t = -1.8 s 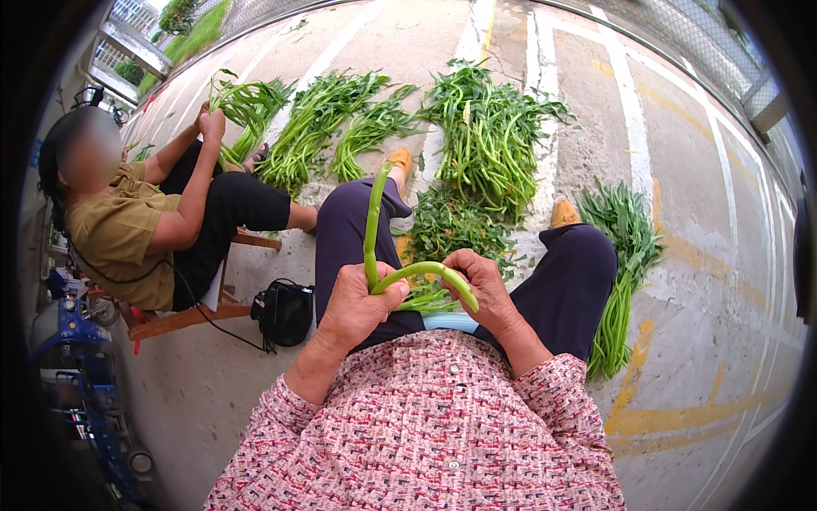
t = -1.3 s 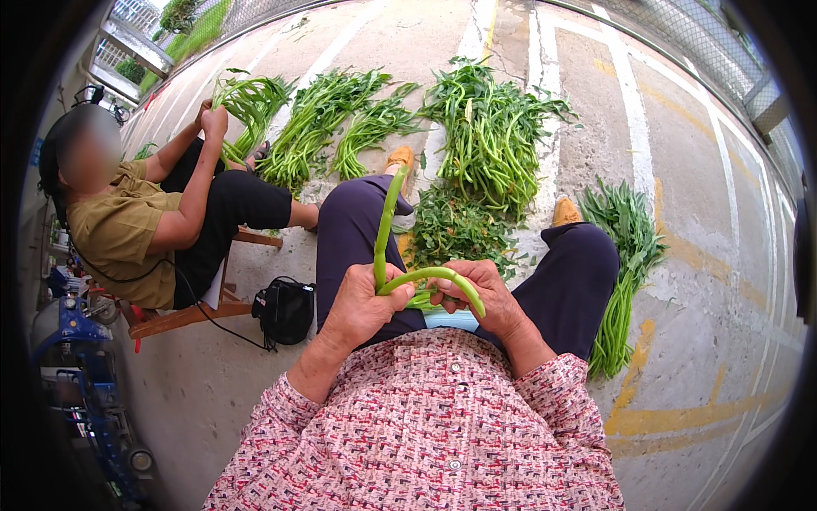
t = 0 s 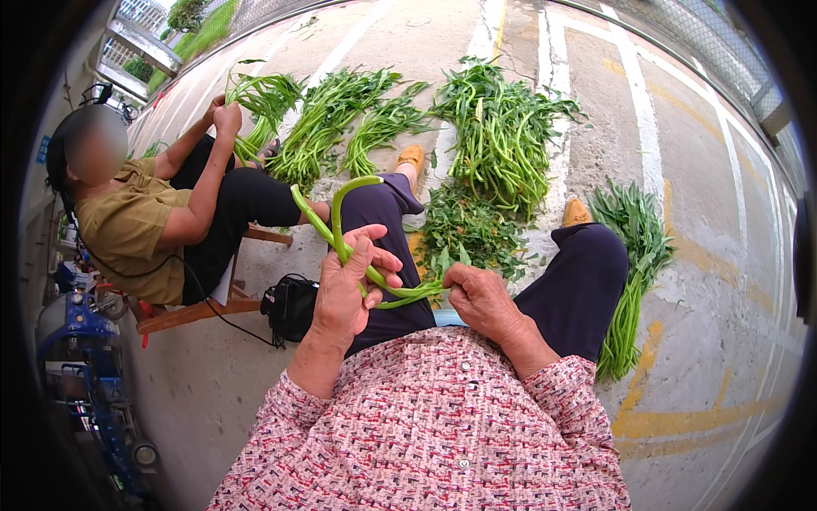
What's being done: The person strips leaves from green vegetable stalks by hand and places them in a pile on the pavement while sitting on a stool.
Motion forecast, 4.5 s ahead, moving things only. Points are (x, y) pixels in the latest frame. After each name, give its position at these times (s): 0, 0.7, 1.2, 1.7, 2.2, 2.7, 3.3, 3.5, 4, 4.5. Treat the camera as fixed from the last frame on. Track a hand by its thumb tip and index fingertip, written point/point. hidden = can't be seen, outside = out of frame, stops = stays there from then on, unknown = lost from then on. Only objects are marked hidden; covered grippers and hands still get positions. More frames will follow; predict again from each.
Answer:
left hand: (363, 235)/(383, 235) (339, 229)/(360, 232) (348, 233)/(371, 236) (354, 234)/(377, 239) (342, 234)/(363, 236) (359, 237)/(374, 239) (375, 241)/(391, 243) (365, 238)/(382, 241) (348, 237)/(369, 239) (356, 240)/(373, 244)
right hand: (455, 286)/(451, 284) (469, 276)/(456, 279) (436, 287)/(428, 280) (436, 290)/(432, 289) (442, 271)/(441, 280) (425, 292)/(427, 292) (435, 302)/(436, 304) (432, 309)/(439, 316) (439, 310)/(440, 316) (443, 315)/(438, 320)

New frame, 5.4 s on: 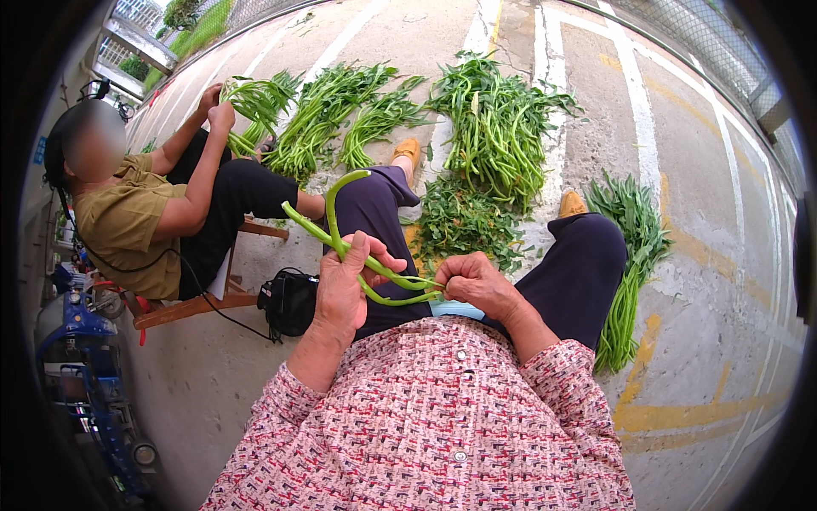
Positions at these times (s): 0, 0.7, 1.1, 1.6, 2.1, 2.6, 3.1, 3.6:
left hand: (357, 233)/(379, 250) (339, 229)/(362, 244) (346, 229)/(369, 242) (341, 228)/(361, 239) (350, 230)/(371, 241) (364, 233)/(381, 246) (367, 233)/(385, 246) (353, 229)/(371, 241)
right hand: (448, 287)/(440, 291) (444, 271)/(437, 271) (422, 292)/(419, 286) (431, 283)/(433, 291) (439, 292)/(432, 298) (443, 286)/(439, 292) (446, 284)/(436, 288) (438, 277)/(431, 280)

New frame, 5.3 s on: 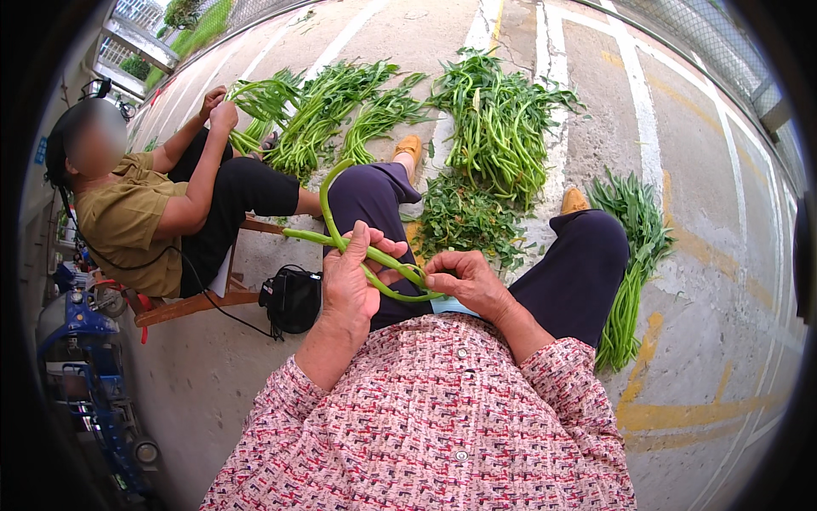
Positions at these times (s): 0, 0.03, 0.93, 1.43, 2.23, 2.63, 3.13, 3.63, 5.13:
bunch of two green vegetable stalks: (382, 259) (382, 259) (381, 261) (386, 261) (387, 262) (387, 263) (389, 263) (392, 266) (377, 232)
left hand: (356, 223)/(375, 236) (357, 223)/(375, 236) (357, 225)/(374, 238) (366, 225)/(381, 238) (371, 228)/(385, 241) (369, 228)/(383, 241) (378, 229)/(390, 243) (381, 232)/(393, 246) (309, 192)/(345, 192)
right hand: (429, 278)/(427, 280) (429, 279)/(428, 281) (437, 264)/(435, 271) (431, 281)/(431, 284) (428, 282)/(428, 287) (439, 275)/(435, 279) (432, 281)/(429, 287) (433, 271)/(431, 278) (486, 237)/(484, 244)

